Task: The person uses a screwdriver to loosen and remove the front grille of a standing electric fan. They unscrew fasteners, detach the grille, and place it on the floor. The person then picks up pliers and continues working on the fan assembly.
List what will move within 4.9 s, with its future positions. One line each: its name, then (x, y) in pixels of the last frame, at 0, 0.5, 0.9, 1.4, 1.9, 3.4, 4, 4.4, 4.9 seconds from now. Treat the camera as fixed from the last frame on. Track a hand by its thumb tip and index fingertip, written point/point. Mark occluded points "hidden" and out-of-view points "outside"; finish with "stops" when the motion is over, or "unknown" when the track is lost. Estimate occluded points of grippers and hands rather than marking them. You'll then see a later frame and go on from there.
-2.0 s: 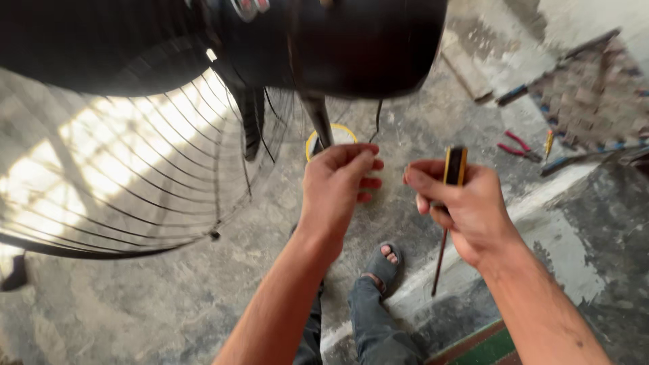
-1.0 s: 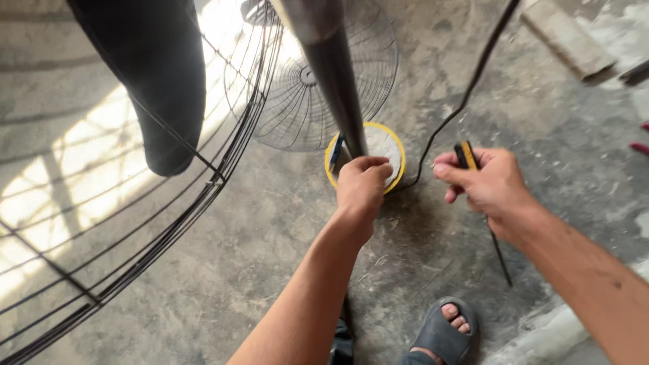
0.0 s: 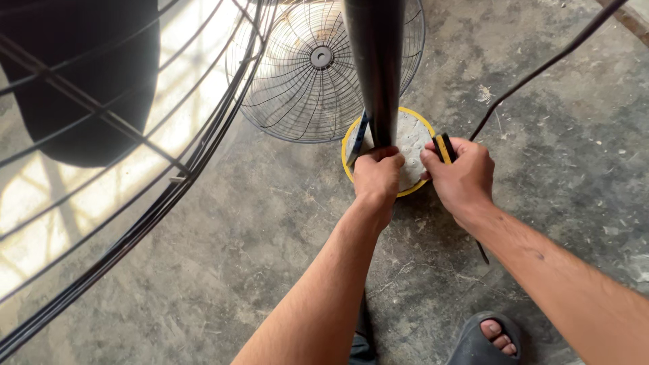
yellow and black screwdriver: (453, 177) (425, 140) (427, 143) (423, 143) (414, 147) hidden hidden hidden hidden
left hand: (399, 157)/(397, 153) (388, 163)/(388, 159) (377, 170)/(379, 165) (370, 188)/(373, 184) (363, 192)/(367, 190) unknown
right hand: (423, 152)/(426, 150) (411, 143)/(415, 141) (415, 149)/(419, 147) (412, 149)/(418, 148) (402, 153)/(410, 152) unknown

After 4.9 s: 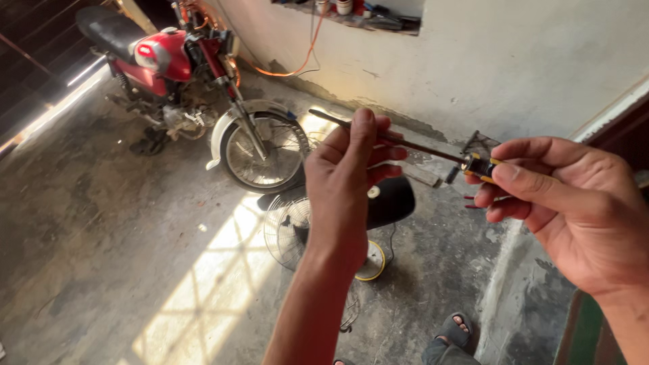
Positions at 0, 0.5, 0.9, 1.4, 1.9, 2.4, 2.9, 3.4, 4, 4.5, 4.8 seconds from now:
yellow and black screwdriver: (451, 159) (572, 175) (535, 180) (478, 211) (459, 229) (448, 233) (450, 230) (459, 218) (484, 184) (528, 165) (563, 174)
red-handled pliers: (472, 202) (472, 202) (472, 202) (472, 202) (472, 202) (471, 215) (478, 220) (475, 219) (508, 163) (571, 148) (612, 171)
left hand: (363, 115)/(388, 124) (535, 130)/(545, 143) (518, 144)/(525, 155) (476, 190)/(480, 198) (457, 213)/(461, 218) (445, 220)/(449, 224) (447, 217)/(451, 221) (461, 201)/(464, 208) (479, 162)/(484, 166) (522, 134)/(525, 136) (556, 146)/(553, 146)
right hand: (507, 166)/(493, 155) (621, 181)/(600, 181) (581, 178)/(567, 182) (505, 208)/(500, 210) (473, 221)/(474, 224) (472, 207)/(473, 217) (473, 220)/(473, 223) (471, 227)/(470, 225) (495, 170)/(492, 176) (544, 167)/(542, 170) (582, 182)/(571, 184)

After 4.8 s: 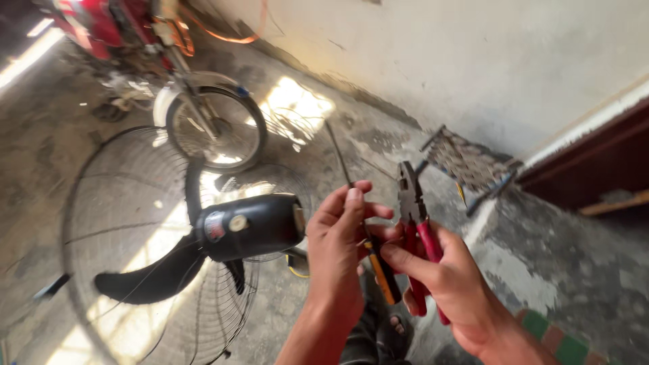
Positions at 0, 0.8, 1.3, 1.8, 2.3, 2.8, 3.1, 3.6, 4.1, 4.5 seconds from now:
yellow and black screwdriver: (365, 228) outside outside outside (6, 243) (41, 226) (41, 224) (135, 176) (163, 173) (169, 170)
red-handled pliers: (418, 233) (110, 343) outside outside outside outside outside outside (58, 209) (58, 190)
left hand: (354, 192)/(368, 187) outside/(5, 289) outside outside/(7, 249) (15, 232)/(32, 222) (77, 230)/(91, 220) (54, 238)/(68, 225) (130, 183)/(135, 183) (153, 181)/(158, 182) (161, 179)/(166, 180)
right hand: (388, 241)/(391, 238) outside/(147, 323) outside outside outside outside/(6, 215) (13, 219)/(41, 211) (16, 203)/(47, 193) (78, 234)/(113, 228) (75, 218)/(109, 215)

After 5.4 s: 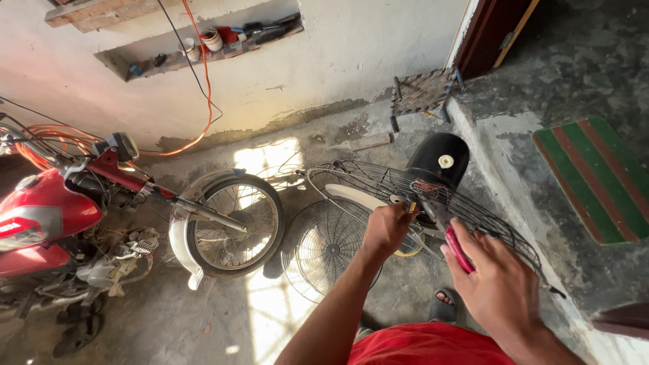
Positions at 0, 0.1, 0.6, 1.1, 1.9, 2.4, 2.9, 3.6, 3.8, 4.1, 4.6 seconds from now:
yellow and black screwdriver: (411, 207) (412, 209) (412, 209) (406, 209) (410, 199) (410, 205) (408, 201) (408, 194) (407, 191) (409, 196) (410, 198)
red-handled pliers: (448, 229) (449, 234) (440, 236) (433, 237) (440, 229) (427, 225) stops
right hand: (446, 254)/(456, 223) (446, 254)/(456, 222) (434, 254)/(446, 228) (428, 257)/(441, 228) (430, 246)/(450, 224) (422, 244)/(433, 218) stops

